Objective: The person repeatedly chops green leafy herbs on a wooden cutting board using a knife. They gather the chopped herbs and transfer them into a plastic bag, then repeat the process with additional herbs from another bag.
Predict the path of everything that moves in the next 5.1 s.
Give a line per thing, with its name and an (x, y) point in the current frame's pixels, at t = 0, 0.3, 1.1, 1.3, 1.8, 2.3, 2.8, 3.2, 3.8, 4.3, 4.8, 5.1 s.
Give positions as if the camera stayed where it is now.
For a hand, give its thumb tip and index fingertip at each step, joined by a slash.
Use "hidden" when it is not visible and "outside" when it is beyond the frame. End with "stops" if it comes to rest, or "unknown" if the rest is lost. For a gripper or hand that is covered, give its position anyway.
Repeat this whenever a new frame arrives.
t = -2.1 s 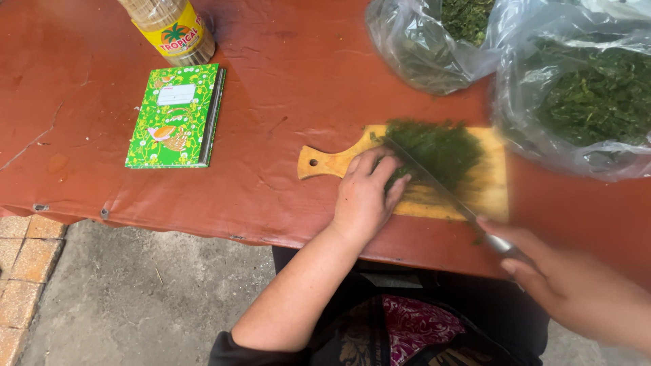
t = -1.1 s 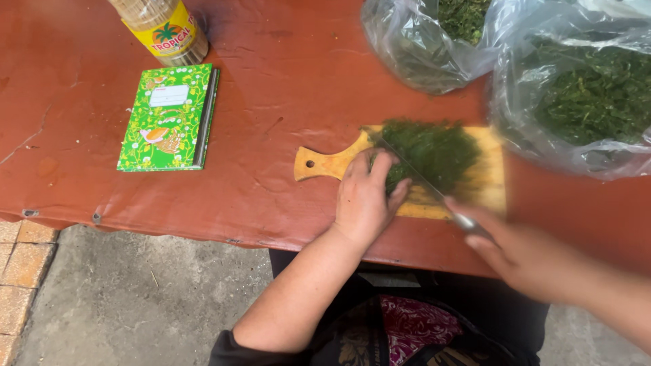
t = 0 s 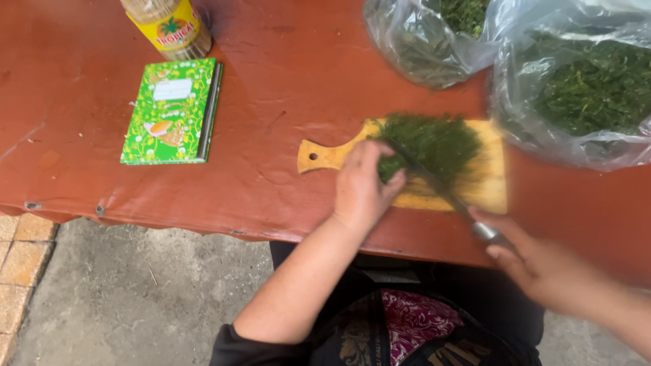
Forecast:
large kitchen knife with wooden handle: (460, 207) (472, 193) (462, 211) (441, 192) (441, 194) (439, 198) (441, 195) (468, 211) (461, 206) (454, 200) (454, 205) (433, 187)
left hand: (398, 171)/(385, 149) (409, 178)/(388, 139) (400, 177)/(400, 163) (402, 178)/(401, 162) (406, 181)/(402, 161) (407, 181)/(399, 158) (405, 179)/(398, 156) (403, 167)/(389, 144) (401, 175)/(390, 154) stops
right hand: (488, 253)/(475, 210) (504, 243)/(493, 204) (501, 265)/(485, 224) (463, 239)/(447, 200) (465, 242)/(449, 200) (465, 245)/(448, 201) (467, 245)/(450, 200) (498, 255)/(485, 214) (504, 262)/(489, 219) (484, 246)/(467, 205) (477, 246)/(461, 204) (457, 231)/(445, 193)

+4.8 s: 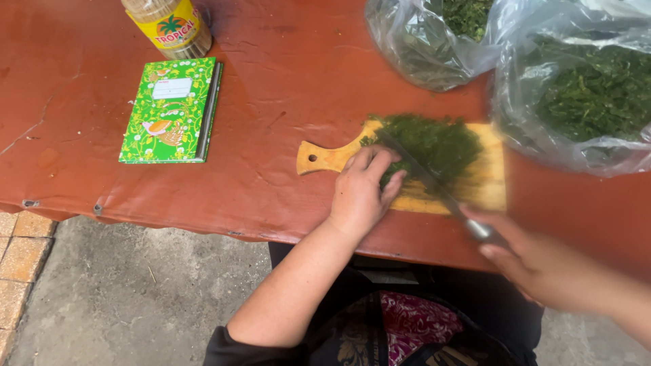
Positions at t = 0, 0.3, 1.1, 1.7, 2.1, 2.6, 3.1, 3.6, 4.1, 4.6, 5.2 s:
large kitchen knife with wooden handle: (454, 206) (433, 188) (432, 194) (448, 199) (453, 199) (470, 199) (460, 210) (458, 216) (428, 190) (438, 205) (428, 195)
bunch of green leafy herbs: (419, 151) (419, 150) (419, 152) (397, 148) (414, 149) (415, 152) (418, 152) stops
left hand: (401, 176)/(395, 158) (401, 178)/(393, 156) (406, 183)/(397, 160) (384, 153)/(348, 141) (402, 174)/(386, 150) (399, 176)/(385, 161) (397, 172)/(392, 163) (400, 177)/(392, 166) (403, 181)/(395, 165) stops
right hand: (476, 248)/(461, 206) (456, 232)/(445, 194) (461, 242)/(448, 203) (472, 241)/(460, 200) (480, 242)/(465, 200) (501, 261)/(492, 217) (491, 265)/(478, 219) (499, 272)/(484, 230) (446, 227)/(433, 190) (468, 252)/(454, 211) (448, 239)/(434, 196)

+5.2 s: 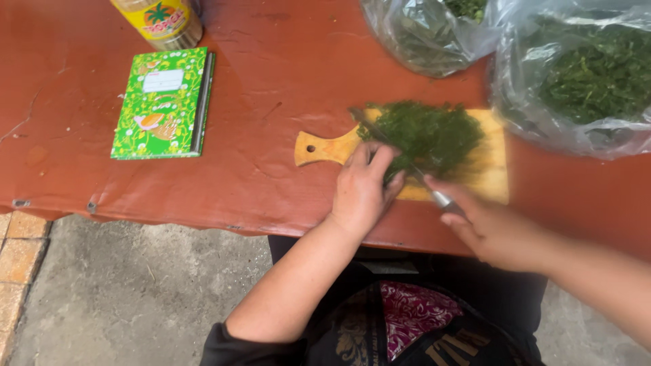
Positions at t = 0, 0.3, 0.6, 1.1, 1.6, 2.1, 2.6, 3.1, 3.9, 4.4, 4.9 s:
large kitchen knife with wooden handle: (425, 184) (458, 207) (442, 181) (459, 195) (427, 178) (428, 190) (447, 203) (453, 183) (442, 190) (428, 188) (421, 181)
left hand: (400, 175)/(396, 153) (399, 168)/(391, 148) (398, 163)/(386, 142) (395, 165)/(387, 146) (395, 168)/(390, 152) (398, 173)/(390, 152) (399, 169)/(388, 149) (392, 166)/(376, 140) (390, 167)/(385, 153) stops
right hand: (446, 227)/(432, 185) (485, 256)/(473, 212) (465, 220)/(451, 183) (498, 246)/(483, 204) (443, 215)/(425, 174) (451, 228)/(435, 187) (473, 245)/(459, 202) (485, 226)/(469, 185) (466, 233)/(451, 192) (451, 230)/(438, 187) (440, 222)/(427, 180)

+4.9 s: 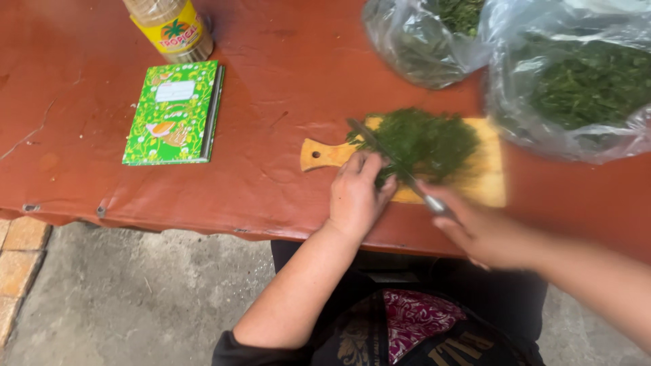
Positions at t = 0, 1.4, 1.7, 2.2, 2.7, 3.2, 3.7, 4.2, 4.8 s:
large kitchen knife with wooden handle: (420, 190) (454, 203) (460, 207) (451, 207) (438, 202) (496, 231) (458, 201) (453, 212) (447, 210)
left hand: (391, 177)/(384, 161) (393, 179)/(387, 162) (393, 178)/(389, 166) (389, 176)/(388, 162) (387, 181)/(385, 164) (386, 178)/(380, 156) (379, 180)/(377, 164) (382, 182)/(380, 168) (383, 177)/(383, 172)
right hand: (440, 230)/(425, 190) (489, 251)/(473, 208) (501, 256)/(484, 215) (470, 242)/(451, 201) (458, 240)/(437, 196) (540, 277)/(519, 236) (506, 255)/(493, 215) (498, 264)/(479, 223) (470, 239)/(447, 203)

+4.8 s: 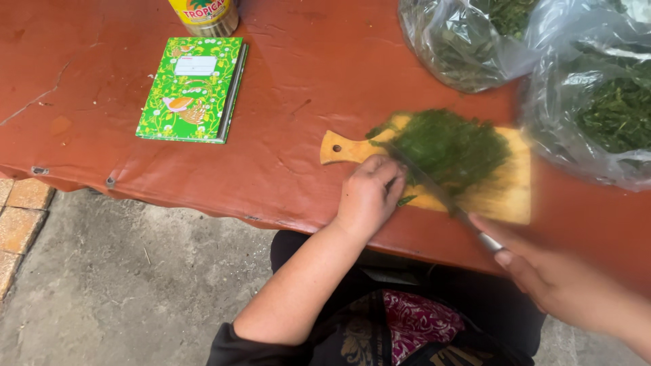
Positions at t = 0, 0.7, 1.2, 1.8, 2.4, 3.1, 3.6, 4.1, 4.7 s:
large kitchen knife with wooden handle: (463, 217) (498, 234) (469, 215) (449, 212) (501, 244) (463, 222) (487, 234) (470, 223) (481, 230)
left hand: (402, 176)/(403, 171) (399, 174)/(397, 167) (396, 169)/(391, 167) (392, 173)/(391, 171) (395, 195)/(390, 172) (394, 177)/(383, 177) (390, 177)/(386, 174) stops
right hand: (484, 249)/(463, 210) (551, 283)/(532, 255) (510, 269)/(499, 233) (477, 249)/(460, 213) (556, 295)/(538, 262) (497, 268)/(480, 230) (536, 280)/(513, 244) (514, 273)/(496, 235) (528, 270)/(508, 237)

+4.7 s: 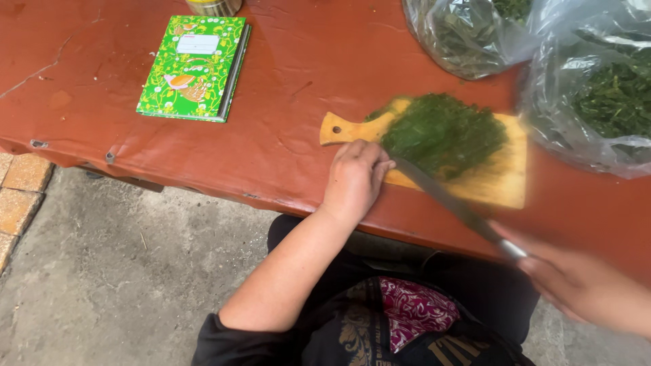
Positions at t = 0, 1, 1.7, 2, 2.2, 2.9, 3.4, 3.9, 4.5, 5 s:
large kitchen knife with wooden handle: (478, 224) (561, 196) (561, 208) (563, 211) (562, 213) (531, 208) (489, 198) (486, 198) (498, 195) (504, 205)
bunch of green leafy herbs: (442, 136) (439, 137) (439, 137) (439, 137) (439, 137) (432, 141) (444, 142) (453, 147) stops
left hand: (391, 163)/(383, 160) (380, 102)/(378, 101) (449, 185)/(459, 180) (478, 245)/(480, 237) (476, 240)/(477, 236) (389, 113)/(390, 98) (450, 180)/(433, 96) (451, 192)/(453, 96) (432, 205)/(457, 102) (454, 189)/(464, 152)
right hand: (523, 263)/(505, 232) (601, 267)/(586, 225) (595, 277)/(590, 224) (590, 282)/(593, 230) (588, 282)/(591, 229) (543, 265)/(549, 217) (488, 245)/(495, 199) (488, 240)/(493, 192) (502, 245)/(510, 196) (508, 250)/(513, 204)

